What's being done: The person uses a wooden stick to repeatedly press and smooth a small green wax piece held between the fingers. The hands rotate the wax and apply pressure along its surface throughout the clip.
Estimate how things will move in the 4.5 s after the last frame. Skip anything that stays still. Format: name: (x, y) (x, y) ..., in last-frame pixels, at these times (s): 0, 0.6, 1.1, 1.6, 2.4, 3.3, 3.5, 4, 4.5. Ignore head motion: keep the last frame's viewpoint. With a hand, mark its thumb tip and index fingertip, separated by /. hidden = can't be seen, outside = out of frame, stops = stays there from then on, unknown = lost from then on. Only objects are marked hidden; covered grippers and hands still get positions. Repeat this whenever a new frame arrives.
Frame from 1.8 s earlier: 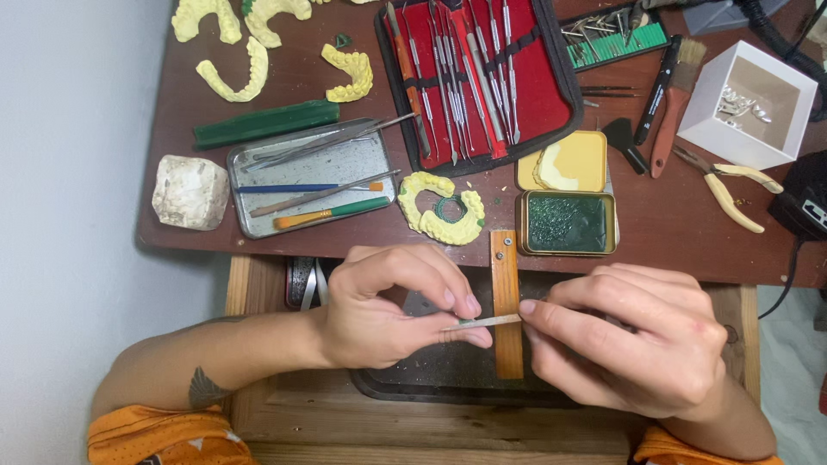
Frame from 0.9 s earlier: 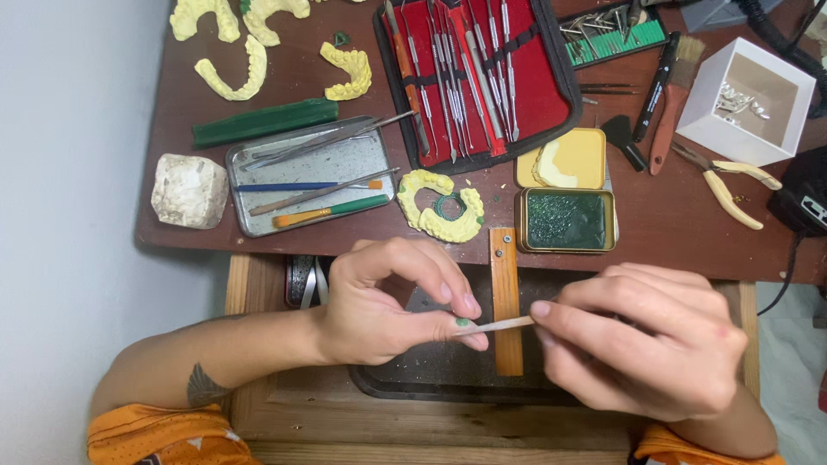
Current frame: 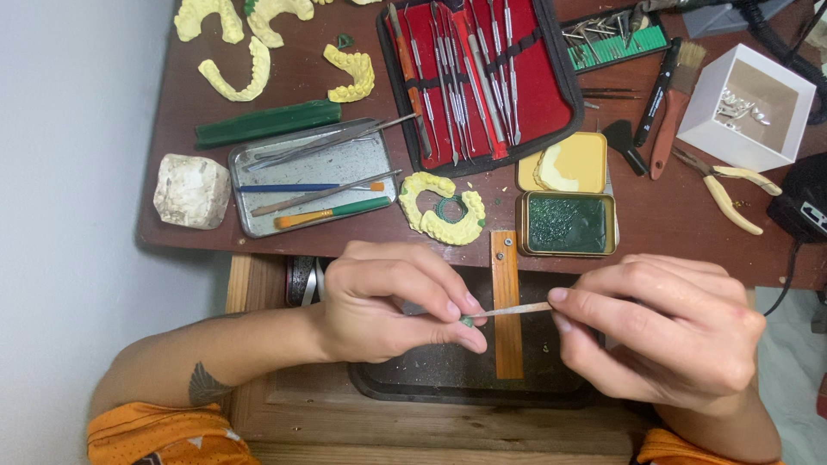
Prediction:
thin pointed wooden stick: (518, 310) (508, 324) (504, 315) (484, 309) (546, 317) (498, 317) (498, 316) (535, 315) (516, 328)
left hand: (480, 353)/(452, 317) (491, 350)/(439, 331) (491, 335)/(430, 314) (488, 325)/(452, 298) (493, 339)/(455, 288) (493, 343)/(457, 289) (497, 340)/(463, 290) (483, 353)/(446, 294) (484, 354)/(450, 297)
right hand: (556, 302)/(559, 301) (549, 318)/(550, 315) (543, 317)/(552, 311) (527, 327)/(529, 302) (584, 314)/(593, 308) (538, 317)/(542, 312) (535, 323)/(544, 312) (581, 310)/(580, 307) (557, 317)/(558, 318)

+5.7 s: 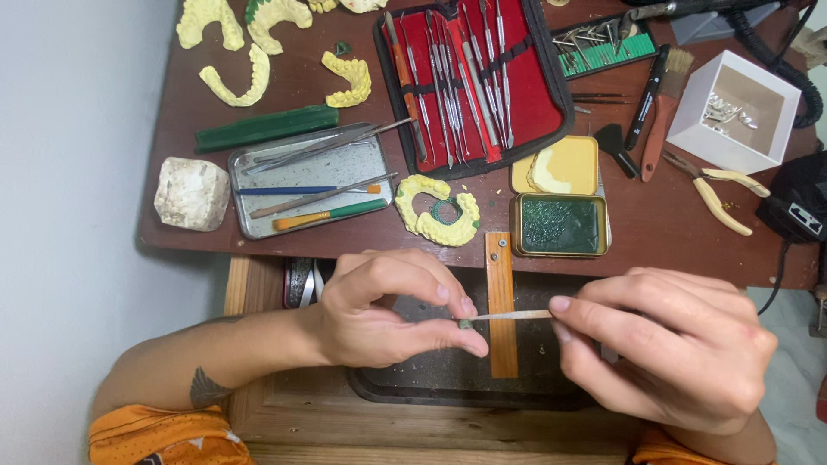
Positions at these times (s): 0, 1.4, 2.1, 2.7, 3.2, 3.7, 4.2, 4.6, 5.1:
thin pointed wooden stick: (518, 315) (498, 323) (517, 322) (512, 328) (509, 327) (535, 305) (516, 310) (490, 319) (487, 316)
small green wax piece: (465, 323) hidden (470, 323) (469, 325) (470, 324) (459, 309) (453, 314) (450, 316) (458, 312)
left hand: (479, 357)/(441, 302) (484, 343)/(449, 260) (482, 342)/(423, 248) (480, 343)/(418, 256) (479, 341)/(422, 256) (467, 337)/(452, 254) (469, 351)/(447, 253) (471, 351)/(451, 265) (486, 336)/(457, 260)
right hand: (558, 307)/(563, 306) (535, 316)/(545, 317) (558, 312)/(562, 318) (549, 319)/(556, 323) (548, 321)/(555, 320) (579, 296)/(583, 299) (557, 304)/(563, 304) (528, 313)/(530, 310) (530, 320)/(530, 308)

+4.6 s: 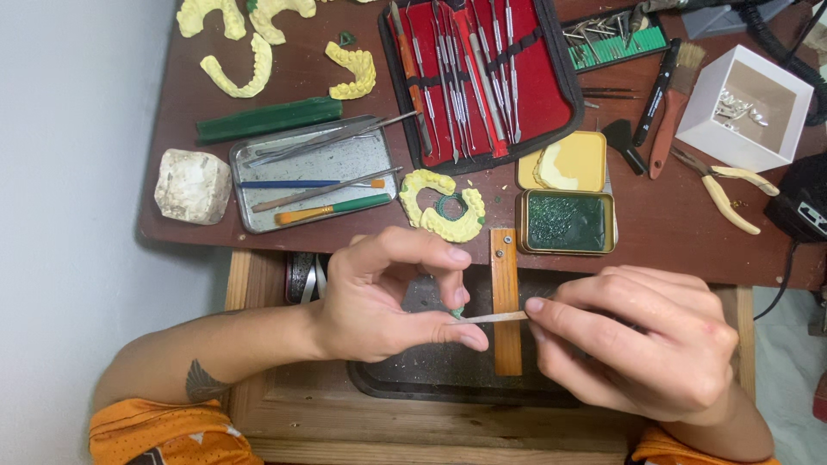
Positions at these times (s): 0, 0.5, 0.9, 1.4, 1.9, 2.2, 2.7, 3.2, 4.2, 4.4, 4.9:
thin pointed wooden stick: (496, 318) (493, 315) (487, 310) (515, 308) (508, 316) (507, 319) (509, 309) (519, 309) (495, 320) (494, 320) (534, 307)
small green wax piece: (456, 314) (465, 311) (469, 312) (473, 313) (474, 316) (476, 321) (476, 322) (476, 321) hidden hidden (471, 309)
left hand: (476, 349)/(458, 262) (492, 334)/(465, 258) (495, 323)/(472, 254) (494, 328)/(461, 250) (493, 329)/(454, 247) (492, 336)/(456, 252) (494, 343)/(449, 253) (492, 347)/(448, 255) (488, 343)/(445, 269) (491, 341)/(448, 266) (484, 322)/(468, 299)
right hand: (536, 312)/(538, 309) (537, 319)/(538, 307) (525, 316)/(533, 305) (557, 298)/(561, 305) (544, 318)/(550, 306) (544, 321)/(546, 307) (546, 309)/(551, 297) (557, 304)/(563, 297) (531, 317)/(538, 312) (533, 318)/(539, 313) (577, 293)/(580, 303)

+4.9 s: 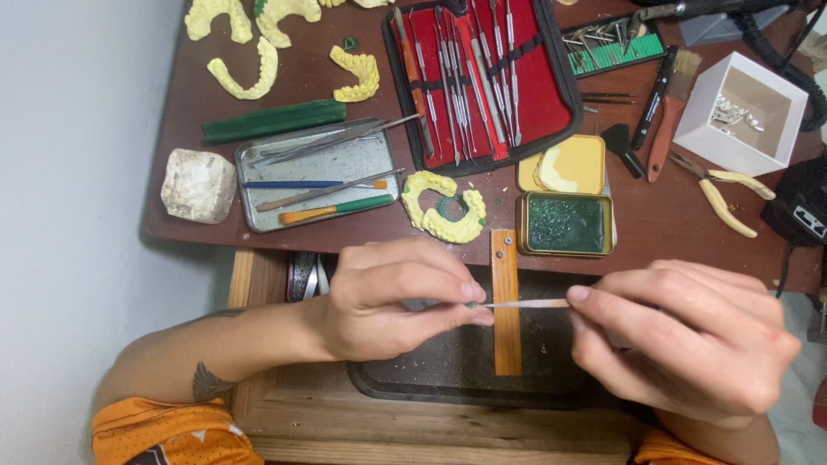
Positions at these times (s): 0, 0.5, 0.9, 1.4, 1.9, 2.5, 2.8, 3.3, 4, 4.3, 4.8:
thin pointed wooden stick: (535, 304) (543, 294) (524, 306) (505, 307) (504, 305) (509, 304) (535, 309) (517, 313) (496, 308) (533, 301) (498, 308)
left hand: (486, 318)/(470, 294) (480, 309)/(472, 281) (486, 318)/(469, 263) (491, 325)/(470, 243) (495, 320)/(473, 236) (492, 317)/(466, 227) (486, 326)/(464, 218) (491, 331)/(471, 229) (491, 327)/(468, 233) (480, 328)/(462, 237) (480, 331)/(467, 247)
right hand: (577, 290)/(580, 299) (587, 281)/(592, 289) (566, 292)/(566, 301) (543, 303)/(549, 298) (543, 318)/(551, 299) (543, 314)/(554, 300) (577, 299)/(581, 306) (555, 304)/(565, 308) (535, 311)/(539, 301) (575, 293)/(581, 297) (536, 302)/(537, 299)

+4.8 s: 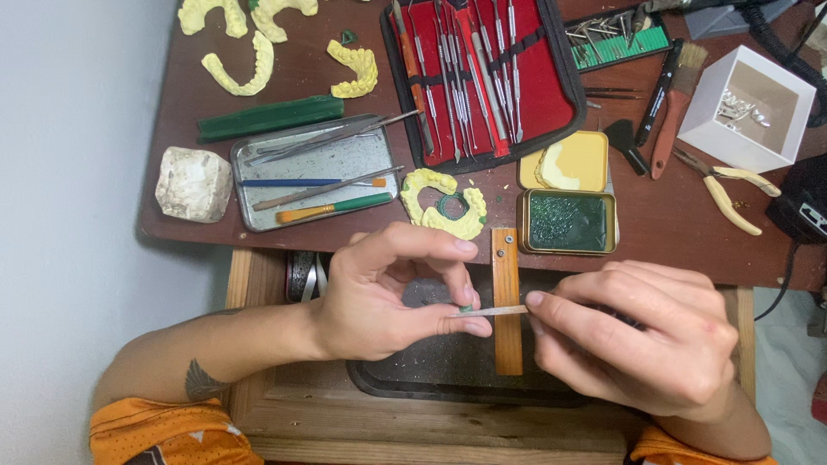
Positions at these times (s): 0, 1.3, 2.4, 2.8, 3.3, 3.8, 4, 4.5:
thin pointed wooden stick: (498, 311) (544, 305) (521, 309) (511, 305) (517, 304) (523, 313) (522, 312) (516, 314)
left hand: (479, 335)/(466, 251) (481, 321)/(470, 301) (488, 316)/(472, 297) (487, 317)/(473, 299) (487, 317)/(472, 290) (484, 325)/(468, 294) stops
right hand: (536, 305)/(538, 302) (588, 294)/(592, 297) (563, 297)/(568, 308) (551, 295)/(556, 301) (558, 292)/(564, 303) (563, 301)/(566, 307) (563, 301)/(566, 307) (553, 309)/(560, 306)

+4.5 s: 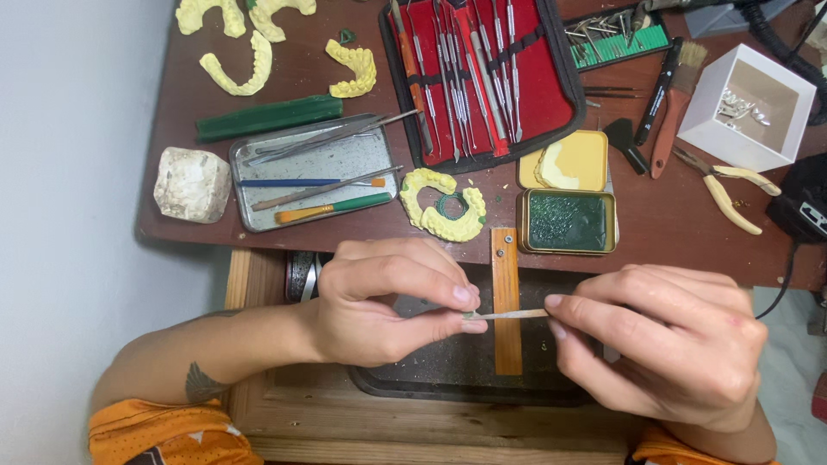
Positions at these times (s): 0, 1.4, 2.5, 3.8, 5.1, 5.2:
thin pointed wooden stick: (514, 314) (542, 305) (514, 295) (503, 308) (511, 320) (504, 320)
small green wax piece: (470, 314) (478, 309) (473, 294) (470, 316) (474, 325) (472, 324)
left hand: (485, 330)/(466, 298) (480, 331)/(466, 306) (463, 308)/(462, 291) (466, 334)/(459, 317) (472, 346)/(462, 328) (474, 349)/(462, 326)
right hand: (552, 309)/(559, 306) (587, 290)/(591, 297) (549, 285)/(552, 277) (531, 294)/(536, 290) (548, 312)/(551, 306) (538, 309)/(544, 305)

